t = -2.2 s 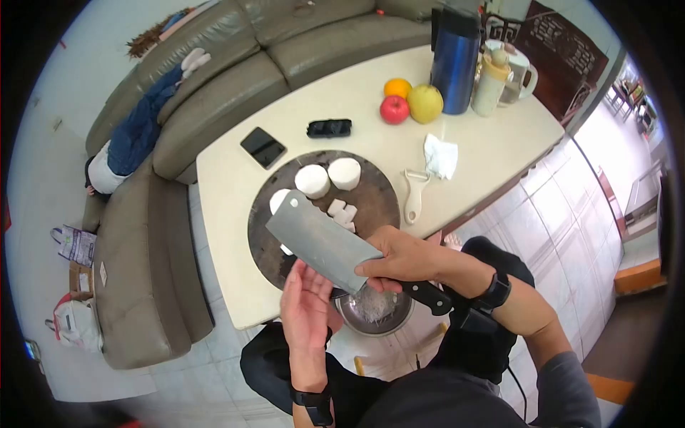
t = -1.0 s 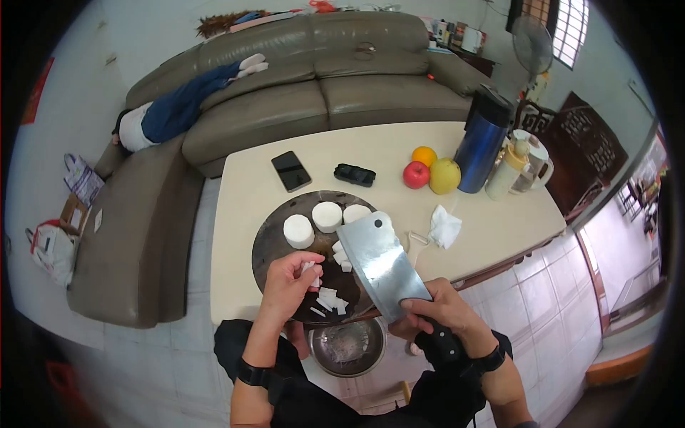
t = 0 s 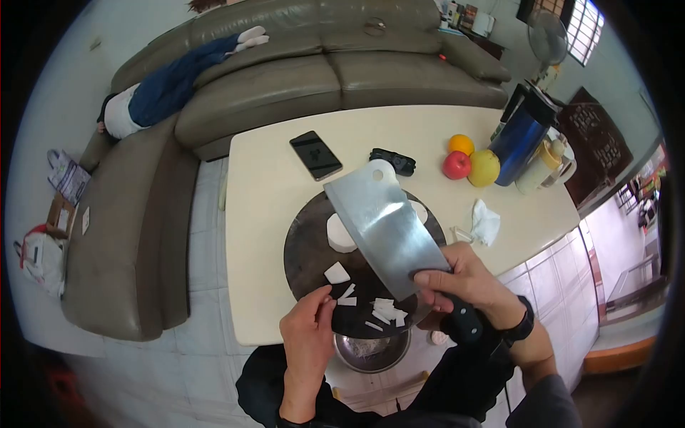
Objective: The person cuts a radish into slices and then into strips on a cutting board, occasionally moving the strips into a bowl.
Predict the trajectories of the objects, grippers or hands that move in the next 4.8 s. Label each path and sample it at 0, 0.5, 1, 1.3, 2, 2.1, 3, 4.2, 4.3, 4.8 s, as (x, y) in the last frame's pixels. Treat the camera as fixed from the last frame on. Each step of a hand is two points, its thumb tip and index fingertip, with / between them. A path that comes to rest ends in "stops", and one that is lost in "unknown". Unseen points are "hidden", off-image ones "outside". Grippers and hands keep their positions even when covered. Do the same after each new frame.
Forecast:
steel cleaver with black handle: (393, 238) (377, 299) (419, 335) (426, 322) (407, 327) (402, 332) (397, 344) (371, 338) (375, 339) (401, 325)
thin white radish slice: (326, 301) (314, 316) (345, 332) (351, 331) (365, 330) (364, 329) (358, 331) hidden hidden (356, 342)
left hand: (331, 301)/(331, 289) (311, 311)/(309, 299) (338, 330)/(335, 320) (344, 331)/(342, 320) (354, 337)/(355, 328) (362, 344)/(364, 335) (354, 356)/(364, 339) (356, 352)/(366, 340) (356, 354)/(364, 340) (338, 327)/(337, 311)
right hand: (418, 278)/(425, 293) (416, 326)/(424, 334) (455, 353)/(459, 349) (463, 343)/(467, 340) (457, 351)/(458, 343) (455, 356)/(454, 347) (448, 366)/(452, 354) (420, 363)/(420, 355) (424, 361)/(423, 353) (435, 349)/(438, 354)

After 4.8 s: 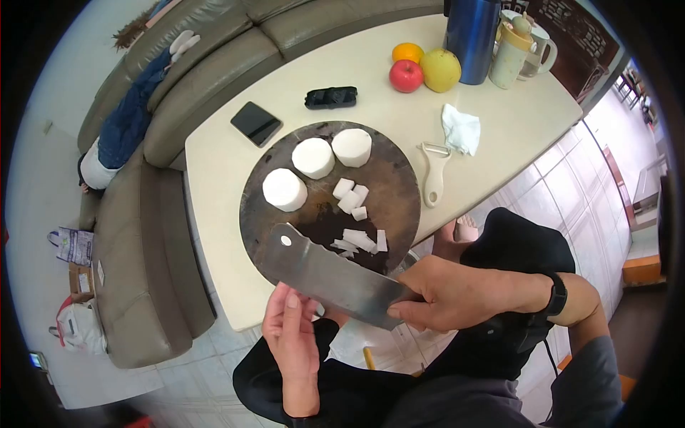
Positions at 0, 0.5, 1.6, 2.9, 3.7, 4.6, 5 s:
steel cleaver with black handle: (347, 284) (356, 260) (381, 252) (377, 254) (374, 293) (354, 290) (371, 277)
thin white radish slice: (318, 309) (329, 288) hidden hidden hidden hidden hidden
narrow white radish slice: hidden hidden hidden (344, 275) (346, 288) (346, 289) hidden
left hand: (289, 296)/(290, 278) (321, 291)/(312, 277) (367, 322)/(378, 312) (343, 278)/(343, 268) (348, 310)/(349, 296) (352, 314)/(346, 298) (336, 288)/(325, 276)
right hand: (397, 309)/(408, 312) (405, 294)/(428, 309) (430, 288)/(438, 290) (428, 295)/(436, 284) (447, 309)/(444, 292) (429, 313)/(422, 300) (443, 304)/(438, 289)

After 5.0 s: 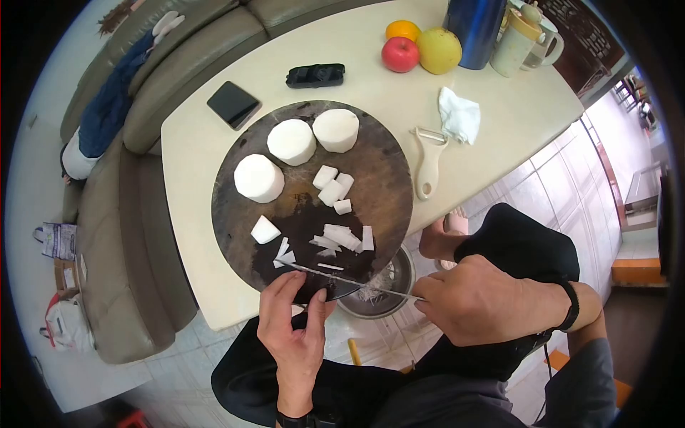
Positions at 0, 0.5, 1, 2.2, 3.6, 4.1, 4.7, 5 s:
steel cleaver with black handle: (355, 282) (359, 281) (370, 268) (349, 289) (358, 290) (337, 287) (356, 264) (359, 262)
left hand: (316, 292)/(303, 280) (312, 293)/(303, 287) (311, 289)/(313, 271) (326, 303)/(325, 289) (282, 288)/(269, 255) (280, 291)/(292, 273) (279, 294)/(276, 269) (296, 299)/(302, 279)
right hand: (437, 314)/(432, 299) (424, 319)/(432, 308) (433, 304)/(447, 295) (430, 317)/(430, 303) (417, 322)/(428, 318) (394, 319)/(420, 329) (412, 303)/(429, 308) (419, 304)/(422, 302)

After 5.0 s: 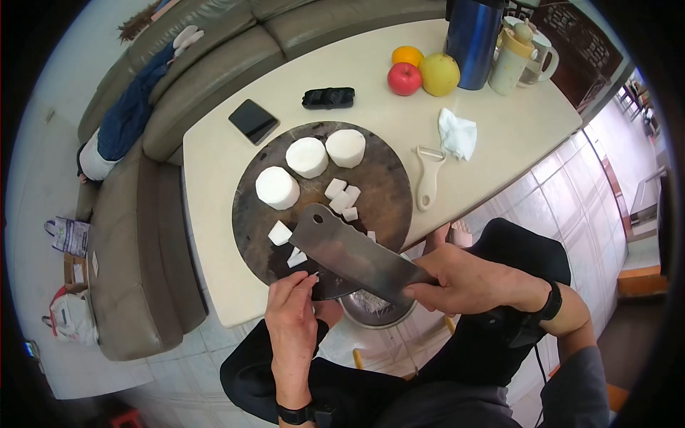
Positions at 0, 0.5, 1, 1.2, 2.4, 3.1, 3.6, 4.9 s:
steel cleaver with black handle: (362, 258) (374, 241) (384, 238) (388, 233) (393, 268) (396, 297) (384, 293) (401, 275)
small white radish slice: (335, 255) (335, 255) (341, 258) (348, 281) hidden (347, 281) (348, 280) hidden
left hand: (306, 293)/(312, 276) (352, 312)/(363, 300) (335, 267)/(333, 254) (337, 283)/(339, 269) (345, 296)/(352, 279) (350, 316)/(348, 306) (351, 318)/(354, 297) (338, 293)/(347, 272)
right hand: (413, 294)/(417, 295) (429, 283)/(428, 280) (438, 282)/(439, 277) (443, 281)/(438, 272) (443, 294)/(454, 286) (466, 318)/(468, 303) (455, 305)/(462, 294) (476, 299)/(469, 284)

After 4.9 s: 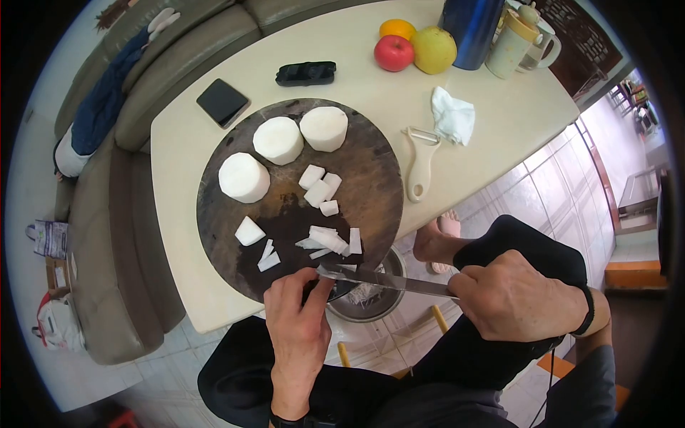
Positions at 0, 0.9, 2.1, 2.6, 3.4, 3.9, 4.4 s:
steel cleaver with black handle: (392, 281) (382, 288) (357, 285) (377, 290) (393, 288) (372, 314) (380, 330)
small white radish slice: hidden (332, 275) (338, 278) (327, 294) (309, 321) (322, 318) (324, 302)
left hand: (318, 301)/(327, 277) (328, 316)/(328, 297) (329, 315)/(328, 298) (301, 309)/(298, 291) (297, 328)/(294, 311) (306, 315)/(309, 309) (319, 303)/(316, 301)
right hand: (478, 309)/(472, 293) (466, 297)/(469, 279) (445, 299)/(447, 285) (468, 315)/(460, 300) (438, 326)/(455, 324) (437, 350)/(442, 346) (423, 363)/(439, 357)

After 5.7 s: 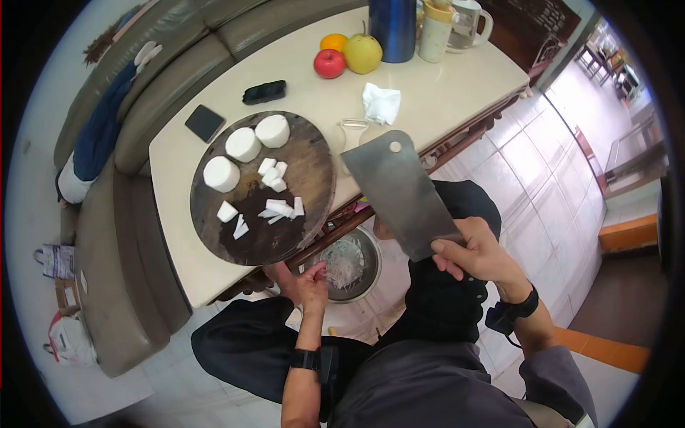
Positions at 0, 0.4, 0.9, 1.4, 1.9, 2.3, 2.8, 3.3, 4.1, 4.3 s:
steel cleaver with black handle: (407, 200) (402, 211) (430, 211) (403, 214) (363, 217) (359, 221) (297, 236) (282, 217) (287, 218) (289, 215)
small bunch of radish slices: (268, 214) (268, 214) (268, 214) (268, 214) (272, 217) (280, 229) (270, 241) (269, 239) (272, 241) (274, 242)
left hand: (324, 272)/(325, 262) (325, 266)/(322, 259) (328, 264)/(331, 257) (348, 262)/(350, 255) (271, 227)/(264, 210) (272, 235)/(272, 225) (257, 264)/(254, 246) (255, 268)/(259, 256) (264, 249)/(270, 232) (262, 247)/(266, 233)
right hand: (436, 246)/(440, 258) (440, 253)/(443, 265) (463, 255)/(465, 265) (441, 262)/(443, 273) (400, 264)/(406, 276) (397, 267)/(406, 277) (350, 260)/(362, 256) (325, 245)/(334, 239) (334, 245)/(345, 237) (338, 245)/(347, 236)

